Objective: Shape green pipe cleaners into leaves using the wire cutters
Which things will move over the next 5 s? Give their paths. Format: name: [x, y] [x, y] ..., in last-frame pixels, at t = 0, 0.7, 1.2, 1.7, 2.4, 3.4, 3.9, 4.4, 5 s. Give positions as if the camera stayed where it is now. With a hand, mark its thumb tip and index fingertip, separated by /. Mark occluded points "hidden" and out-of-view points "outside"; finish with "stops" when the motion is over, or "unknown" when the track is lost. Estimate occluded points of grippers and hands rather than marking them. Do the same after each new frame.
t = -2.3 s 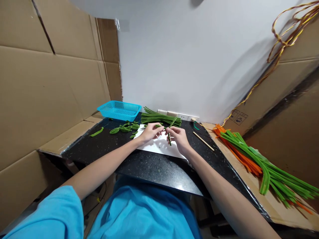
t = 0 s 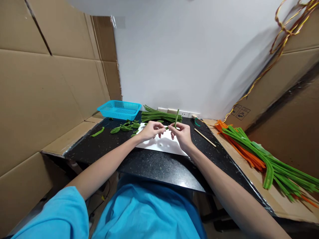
green pipe cleaner: [170, 126] [164, 124] [165, 128] [165, 129] [166, 128] [165, 123] [164, 122] [165, 122] [165, 125]
left hand: [167, 131]/[165, 132] [166, 127]/[163, 128] [165, 131]/[163, 133] [163, 134]/[162, 134] [168, 132]/[164, 134] [169, 129]/[165, 132] [168, 127]/[164, 132] [168, 128]/[163, 129] [159, 120]/[157, 113]
right hand: [167, 125]/[169, 129] [166, 126]/[166, 126] [164, 128]/[167, 133] [165, 131]/[167, 135] [165, 128]/[166, 131] [178, 119]/[177, 120] [164, 128]/[164, 131] [163, 130]/[163, 132] [163, 132]/[166, 136]

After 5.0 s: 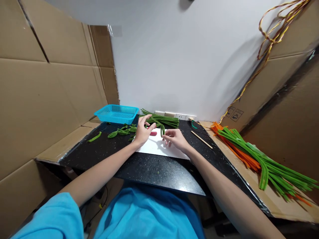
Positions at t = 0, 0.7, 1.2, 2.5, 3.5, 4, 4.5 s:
left hand: [156, 123]/[154, 117] [159, 128]/[160, 133] [163, 132]/[159, 140] [161, 127]/[159, 130] [165, 133]/[162, 136] [165, 132]/[162, 134] [166, 134]/[162, 133]
right hand: [160, 136]/[163, 139] [162, 133]/[164, 137] [162, 132]/[163, 137] [160, 135]/[162, 139] [165, 131]/[166, 135] [164, 133]/[168, 136] [163, 134]/[169, 138]

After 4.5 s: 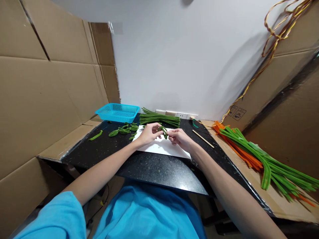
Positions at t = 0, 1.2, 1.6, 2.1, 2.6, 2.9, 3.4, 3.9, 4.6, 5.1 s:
left hand: [167, 133]/[163, 131] [162, 130]/[162, 127] [163, 131]/[165, 129] [163, 130]/[166, 128] [164, 127]/[163, 130] [162, 125]/[161, 129] [164, 127]/[163, 129] [163, 127]/[162, 130] [164, 129]/[162, 130] [165, 130]/[163, 131]
right hand: [164, 133]/[170, 136] [162, 132]/[162, 131] [161, 132]/[162, 132] [162, 131]/[163, 128] [165, 130]/[165, 126] [166, 128]/[166, 127] [163, 129]/[165, 129] [163, 130]/[165, 129] [164, 127]/[165, 134] [164, 129]/[167, 135]

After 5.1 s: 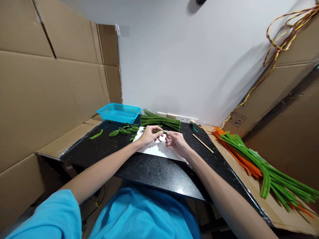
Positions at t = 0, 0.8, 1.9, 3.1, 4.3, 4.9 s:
left hand: [165, 133]/[163, 133] [165, 133]/[165, 132] [167, 134]/[164, 133] [162, 131]/[161, 134] [163, 126]/[160, 128] [168, 131]/[165, 136]
right hand: [165, 131]/[167, 138] [165, 130]/[166, 137] [166, 132]/[169, 138] [163, 137]/[162, 134] [159, 138]/[159, 138] [167, 130]/[169, 129]

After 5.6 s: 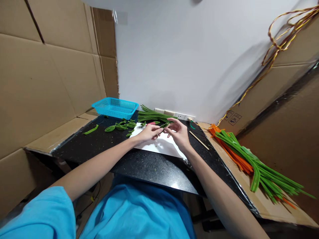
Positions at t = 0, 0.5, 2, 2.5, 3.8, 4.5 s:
green pipe cleaner: [164, 126] [163, 125] [161, 129] [158, 131] [161, 128] [158, 128]
left hand: [166, 129]/[160, 135] [164, 126]/[163, 124] [165, 131]/[162, 134] stops
right hand: [164, 128]/[167, 120] [165, 127]/[166, 123] [163, 129]/[162, 128] stops

